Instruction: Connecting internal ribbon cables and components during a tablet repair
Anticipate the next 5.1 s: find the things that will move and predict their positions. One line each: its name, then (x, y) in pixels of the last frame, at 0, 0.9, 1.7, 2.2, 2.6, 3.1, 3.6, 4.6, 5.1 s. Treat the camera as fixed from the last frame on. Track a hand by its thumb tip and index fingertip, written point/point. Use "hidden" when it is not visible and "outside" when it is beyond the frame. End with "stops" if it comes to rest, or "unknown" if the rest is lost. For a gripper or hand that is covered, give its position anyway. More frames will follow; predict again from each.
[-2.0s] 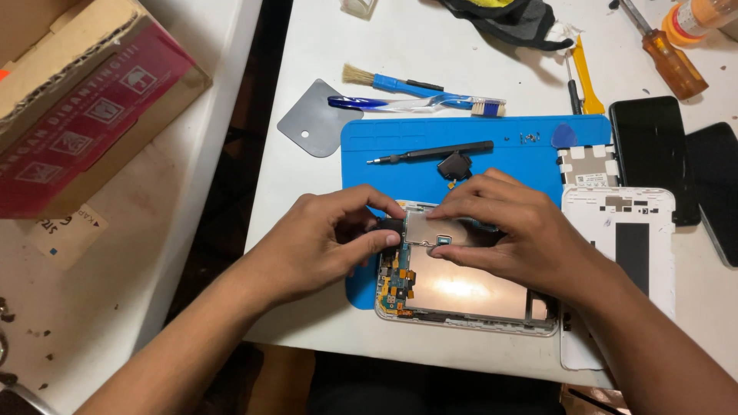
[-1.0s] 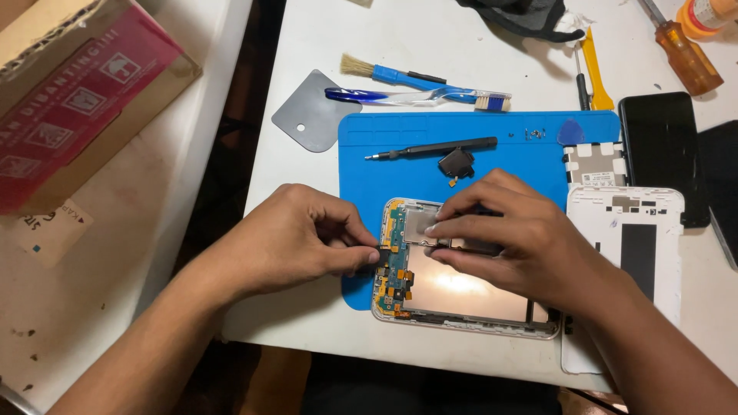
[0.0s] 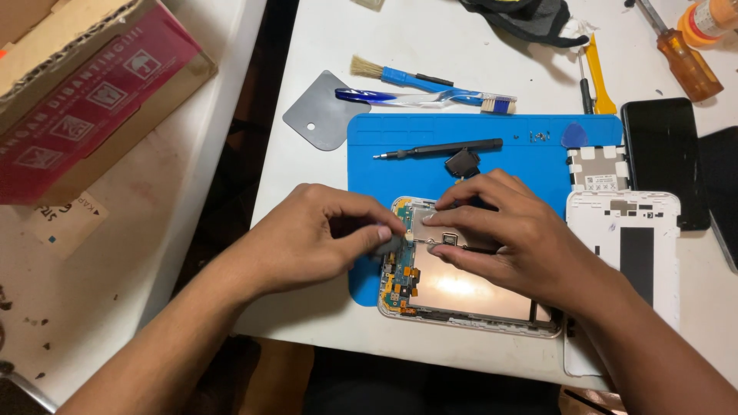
angular black speaker module with orange flex tab: (390, 242) (372, 288) (374, 289) (371, 288) (372, 285) (371, 280) (381, 289) (364, 285) (365, 281)
left hand: (387, 231)/(405, 239) (384, 283)/(382, 286) (383, 282)/(387, 282) (382, 275)/(394, 267) (380, 315)/(377, 279) (397, 304)/(393, 280) (400, 293)/(382, 280) (392, 291)/(374, 279) (396, 287)/(378, 281)
right hand: (436, 257)/(427, 225) (420, 321)/(401, 285) (414, 316)/(409, 270) (427, 274)/(414, 265) (429, 266)/(417, 254) (445, 257)/(432, 247) (608, 114)/(589, 111) (591, 152)/(594, 166) (591, 149)/(589, 150)

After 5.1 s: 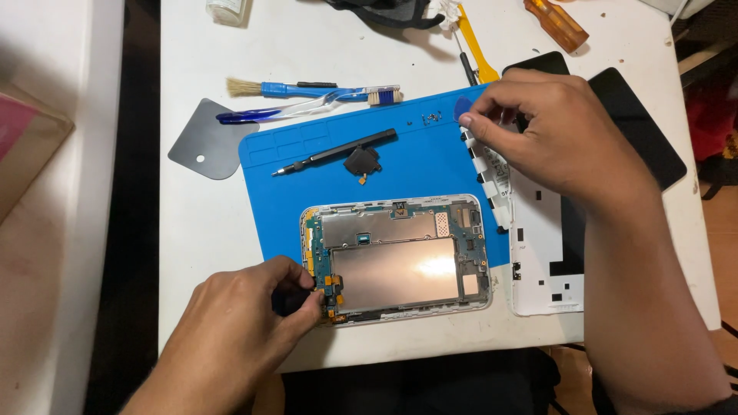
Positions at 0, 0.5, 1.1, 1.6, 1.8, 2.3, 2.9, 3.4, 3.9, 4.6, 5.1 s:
angular black speaker module with orange flex tab: (289, 300) (296, 297) (293, 297) (287, 297) (284, 296) (291, 272) (316, 243) (311, 237) (436, 211) (443, 208) (419, 170)
opened tablet with exposed circuit boards: (395, 259) (395, 259) (395, 259) (395, 259) (395, 259) (395, 259) (399, 260) (378, 269) stops
left hand: (321, 298)/(306, 296) (321, 296)/(304, 297) (316, 299)/(308, 308) (317, 297)/(312, 299) (316, 294)/(315, 302) (315, 274)/(314, 264) (304, 248)/(309, 220) (299, 245)/(303, 221) (428, 208)/(429, 197) (445, 222)/(435, 189) (418, 179)/(411, 156)
right hand: (469, 123)/(469, 124) (394, 248)/(375, 223) (389, 278)/(354, 258) (386, 276)/(349, 257) (385, 277)/(349, 257) (390, 267)/(355, 255) (424, 250)/(405, 206) (397, 240)/(371, 210) (456, 177)/(442, 178) (461, 198)/(447, 184) (545, 111)/(528, 118)

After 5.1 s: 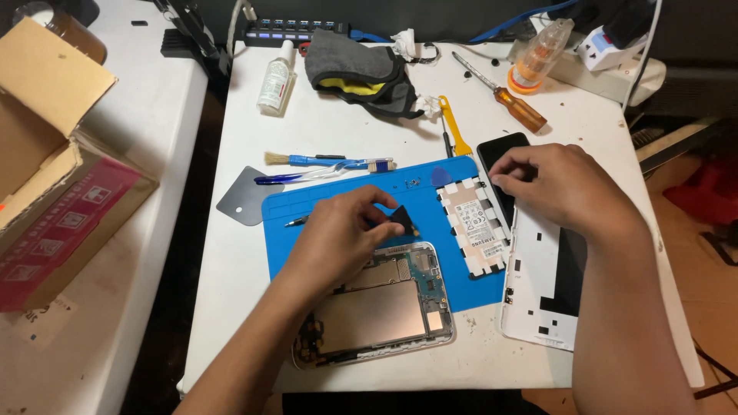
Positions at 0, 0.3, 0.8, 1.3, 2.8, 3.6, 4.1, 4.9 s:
rounded black speaker module with orange flex tab: (354, 216) (354, 216) (354, 216) (354, 216) (413, 249) (421, 257) stops
left hand: (401, 229)/(397, 211) (358, 186)/(360, 183) (370, 231)/(377, 209) (264, 137)/(277, 118) (404, 254)/(418, 240) (408, 257)/(410, 255) (405, 247)/(408, 244) (401, 275)/(418, 265)
right hand: (501, 179)/(491, 184) (516, 141)/(509, 145) (474, 170)/(471, 163) (465, 154)/(462, 155) (421, 244)/(410, 238) (429, 275)/(417, 251) (424, 231)/(414, 236) (424, 257)/(416, 254)

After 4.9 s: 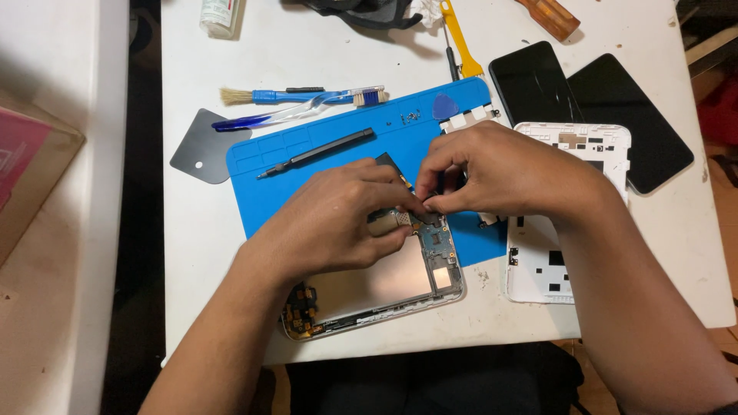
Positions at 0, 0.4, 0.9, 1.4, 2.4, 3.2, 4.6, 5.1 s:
angular black speaker module with orange flex tab: (389, 165) (389, 165) (389, 165) (389, 165) (389, 165) (401, 191) (444, 263) (439, 236)
left hand: (404, 232)/(423, 219) (417, 217)/(418, 214) (403, 229)/(418, 228) (404, 225)/(413, 237) (352, 176)/(358, 165) (387, 202)/(406, 161) (444, 278)/(454, 266) (436, 229)/(438, 230)
right hand: (430, 208)/(420, 205) (428, 208)/(421, 203) (427, 209)/(421, 205) (426, 209)/(423, 201) (420, 197)/(422, 196) (415, 158)/(396, 149) (417, 170)/(411, 172) (417, 168)/(409, 181)

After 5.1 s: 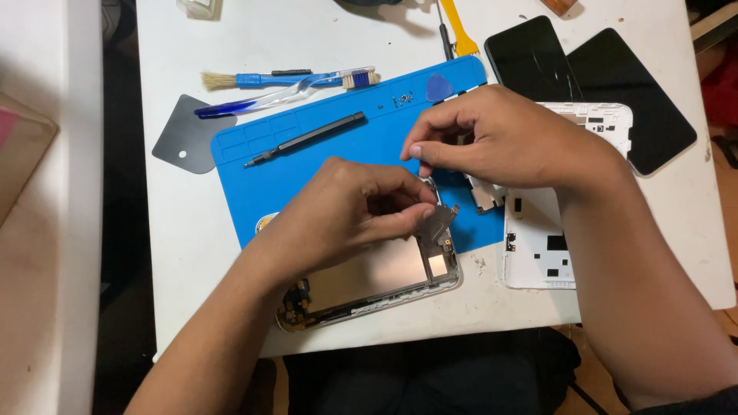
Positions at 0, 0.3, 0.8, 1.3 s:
angular black speaker module with orange flex tab: (435, 224) (426, 196) (405, 142) (413, 204)
left hand: (431, 217)/(434, 218) (417, 188)/(434, 173) (385, 142)/(380, 138) (403, 212)/(406, 194)
right hand: (412, 154)/(404, 167) (431, 113)/(406, 156) (395, 169)/(404, 144) (427, 223)/(403, 187)

